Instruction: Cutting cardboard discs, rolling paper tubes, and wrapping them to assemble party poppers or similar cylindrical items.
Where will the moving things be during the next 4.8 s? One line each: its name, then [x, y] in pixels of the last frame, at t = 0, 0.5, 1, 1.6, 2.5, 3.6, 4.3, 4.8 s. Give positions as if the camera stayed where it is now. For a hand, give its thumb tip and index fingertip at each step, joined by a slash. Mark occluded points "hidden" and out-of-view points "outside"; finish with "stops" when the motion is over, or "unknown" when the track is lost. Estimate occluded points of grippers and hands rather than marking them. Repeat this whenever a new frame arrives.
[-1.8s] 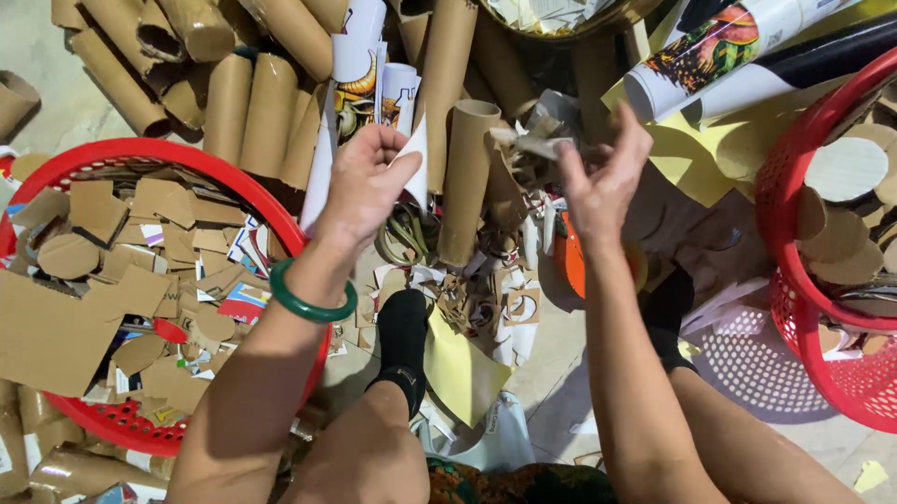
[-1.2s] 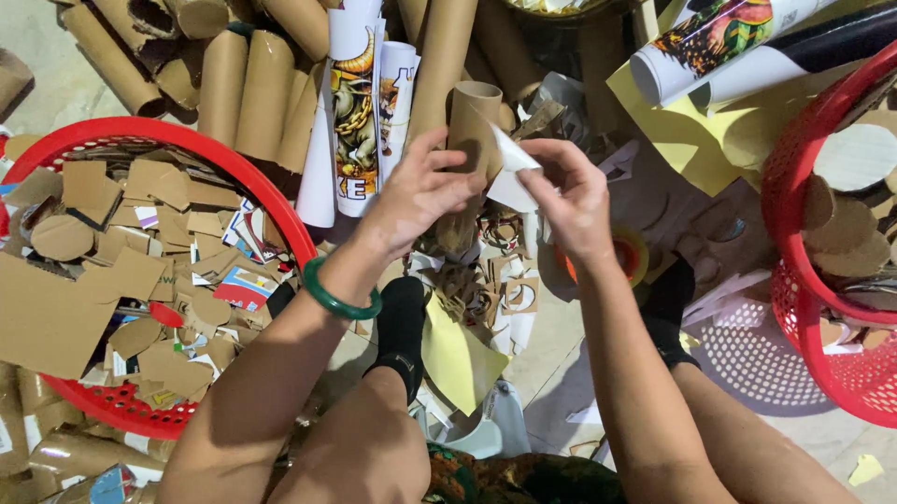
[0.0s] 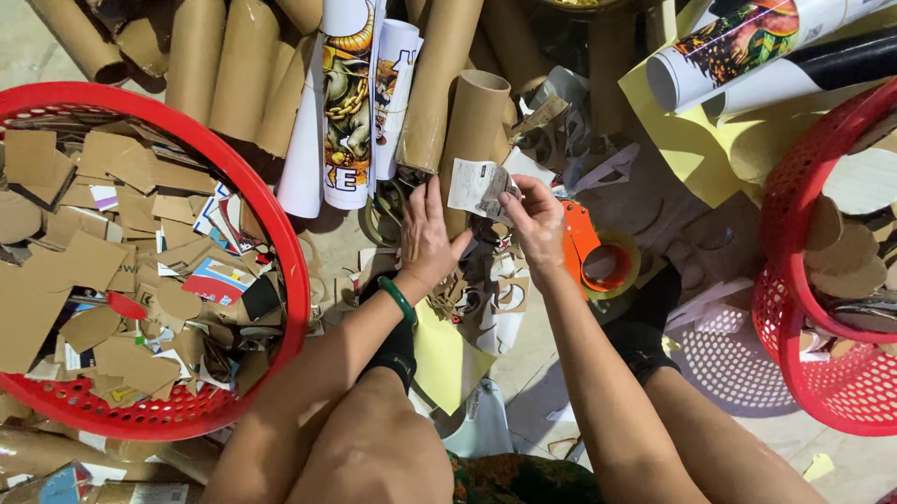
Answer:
brown cardboard tube: [474, 147] [484, 162] [479, 194] [489, 192] [478, 191] hidden [490, 166] [490, 166]
white barcode label: [481, 189] [479, 183] [473, 213] [464, 212] hidden hidden hidden hidden
rolled cartoon bull print: [346, 101] [346, 101] [346, 101] [346, 101] [346, 101] [398, 250] [337, 136] [307, 133]
left hand: [468, 233]/[432, 174] [468, 243]/[438, 193] [467, 222]/[474, 207] [488, 259]/[446, 201] [434, 173]/[392, 140] [424, 255]/[468, 220] [307, 92]/[352, 80] [300, 93]/[336, 68]
right hand: [503, 195]/[506, 182] [509, 178]/[512, 178] [482, 209]/[486, 168] [508, 175]/[533, 148] [486, 173]/[511, 138] [550, 40]/[558, 43] [480, 230]/[474, 222] [471, 236]/[455, 220]

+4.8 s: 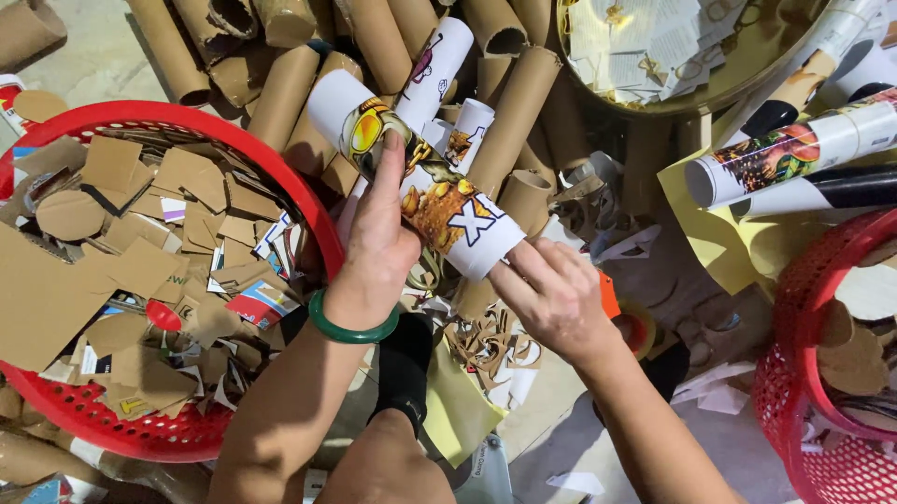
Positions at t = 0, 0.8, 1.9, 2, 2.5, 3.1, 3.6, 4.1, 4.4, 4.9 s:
rolled cartoon bull print: [416, 175] [427, 165] [479, 162] [479, 164] [476, 166] [482, 167] [481, 168] [481, 169] [479, 168] [484, 162]
left hand: [386, 140]/[411, 124] [428, 162]/[437, 147] [473, 193]/[488, 184] [473, 193]/[487, 184] [473, 190]/[486, 180] [477, 192]/[491, 184] [477, 193]/[490, 186] [478, 192]/[490, 184] [475, 193]/[490, 185] [483, 191]/[497, 179]
right hand: [507, 281]/[497, 265] [515, 274]/[484, 268] [603, 72]/[602, 77] [605, 82]/[605, 89] [611, 152]/[615, 128] [614, 104]/[621, 82] [623, 88]/[627, 90] [595, 119]/[594, 90] [591, 105]/[592, 106] [653, 94]/[658, 97]

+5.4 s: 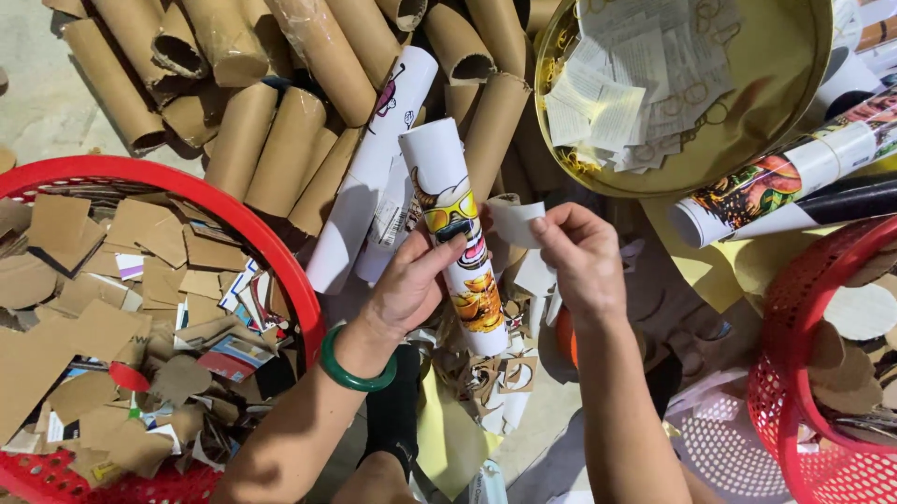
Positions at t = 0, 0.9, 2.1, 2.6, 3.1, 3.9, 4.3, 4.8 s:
rolled cartoon bull print: [455, 238] [454, 237] [454, 243] [455, 244] [430, 235] [490, 258] [525, 281] [544, 293]
small white printed slip: [516, 223] [475, 253] [472, 255] [476, 254] [458, 238] [504, 274] [543, 291] [553, 298]
small yellow backing sheet: [715, 266] [715, 266] [715, 266] [715, 266] [715, 266] [715, 266] [715, 266] [698, 277]
left hand: [462, 241]/[476, 212] [462, 242]/[472, 220] [462, 258]/[465, 217] [470, 260]/[464, 223] [444, 240]/[444, 212] [511, 276]/[509, 248] [543, 297]/[548, 279] [560, 304]/[560, 278]
right hand: [537, 221]/[540, 229] [475, 288]/[485, 262] [472, 284]/[484, 265] [481, 268]/[487, 263] [641, 168]/[635, 170] [526, 291]/[517, 277] [664, 293]/[638, 287] [616, 306]/[611, 302]

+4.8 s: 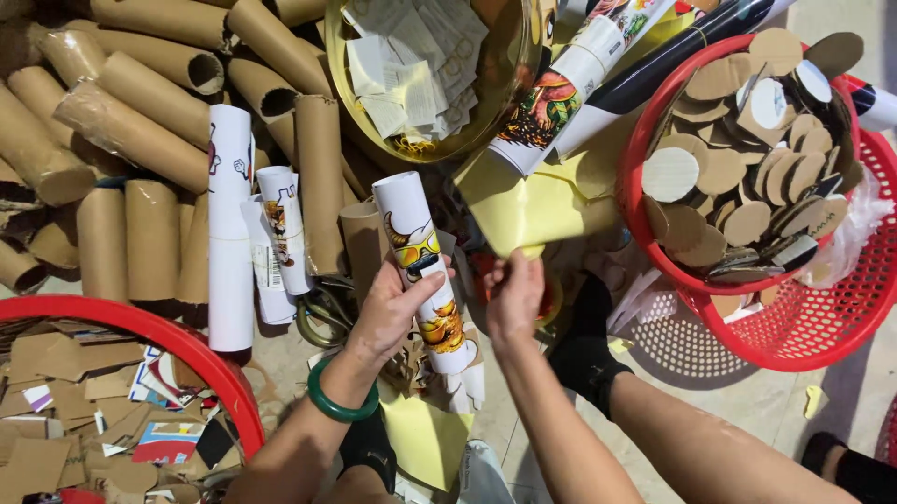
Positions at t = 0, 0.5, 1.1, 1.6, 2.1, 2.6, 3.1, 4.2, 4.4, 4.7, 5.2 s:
rolled cartoon bull print: [422, 273] [309, 272] [259, 254] [220, 41] [275, 41] [284, 47] [218, 84] [270, 293] [232, 304] [170, 283] [63, 295]
small white printed slip: [432, 273] [322, 269] [273, 250] [228, 42] [280, 35] [287, 42] [225, 79] hidden hidden hidden [121, 296]
small yellow backing sheet: [535, 199] [401, 202] [561, 69] [609, 14] [600, 37] stops
large yellow backing sheet: hidden outside outside outside outside outside outside [409, 128] [351, 131] stops
brass-handled scissors: [325, 314] [325, 314] [325, 314] [325, 314] [325, 314] [325, 314] [325, 314] [325, 314] [325, 314] [325, 314] [313, 286]
left hand: [437, 276]/[434, 252] [319, 276]/[328, 248] [265, 254]/[271, 225] [224, 29]/[242, 20] [263, 26]/[277, 4] [281, 34]/[283, 14] [202, 76]/[211, 36] [305, 336]/[273, 280] [274, 335]/[208, 282] [233, 311]/[176, 272] [114, 296]/[48, 279]
right hand: [515, 251]/[510, 249] [433, 269]/[421, 249] [564, 147]/[551, 128] [606, 53]/[585, 13] outside outside outside [432, 213]/[411, 199] [402, 217]/[378, 197] [351, 255]/[375, 233] [358, 292]/[354, 260]

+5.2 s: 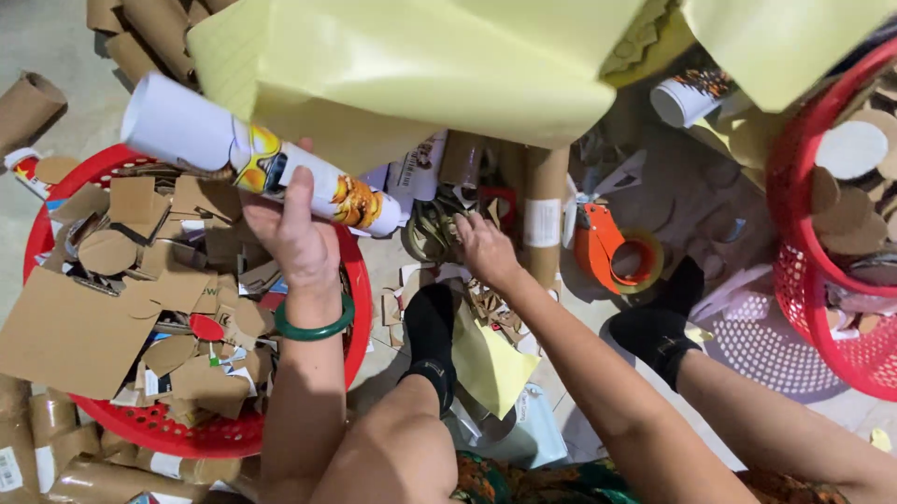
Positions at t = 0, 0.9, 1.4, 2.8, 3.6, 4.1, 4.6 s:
rolled cartoon bull print: [266, 158] [314, 155] [463, 85] [473, 122] [344, 95] outside outside
small white printed slip: [308, 175] [347, 170] hidden [482, 120] hidden hidden hidden
large yellow backing sheet: [421, 70] [421, 70] [421, 70] [421, 70] outside outside outside
brass-handled scissors: [437, 224] [487, 246] [552, 246] [610, 186] [614, 190] [573, 193] [534, 196]
left hand: [306, 172]/[257, 140] [350, 174]/[316, 129] [461, 118]/[452, 45] [479, 101]/[480, 95] [363, 105]/[345, 61] unknown
right hand: [461, 246]/[464, 214] [503, 279]/[500, 230] [541, 291]/[553, 236] [578, 228]/[603, 179] [575, 238]/[602, 183] [543, 239]/[550, 197] [528, 249]/[542, 176]

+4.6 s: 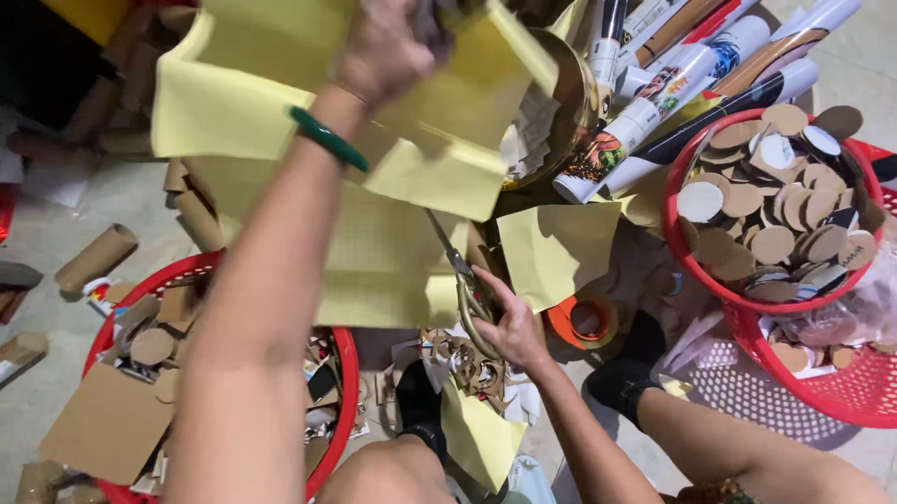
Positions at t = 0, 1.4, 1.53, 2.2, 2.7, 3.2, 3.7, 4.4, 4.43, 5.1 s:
rolled cartoon bull print: [435, 21] [284, 185] [227, 184] [317, 194] [404, 263] [459, 286] [385, 257] [410, 281] [404, 292] [410, 289]
small white printed slip: hidden [319, 191] [268, 186] hidden hidden [473, 273] [400, 242] [408, 258] [409, 259] [416, 274]
large yellow backing sheet: [357, 140] [380, 173] [371, 152] [368, 190] [336, 197] [336, 197] [382, 167] [389, 178] stops
brass-handled scissors: [462, 280] hidden hidden [543, 312] [480, 295] [503, 257] [513, 218] [510, 306] [503, 310] [465, 312]
left hand: [446, 54]/outside [295, 180]/[305, 163] [252, 181]/[259, 166] [326, 229]/[297, 217] [412, 289]/[389, 271] [452, 276]/[463, 267] [390, 245]/[380, 240] [421, 299]/[404, 284] [417, 297]/[402, 283] [396, 278]/[410, 268]
right hand: [477, 326]/[480, 269] [496, 227]/[495, 214] [532, 190]/[540, 166] [539, 351]/[549, 317] [478, 327]/[482, 285] [505, 276]/[510, 282] [506, 238]/[507, 231] [518, 318]/[515, 324] [514, 327]/[507, 328] [463, 336]/[465, 306]

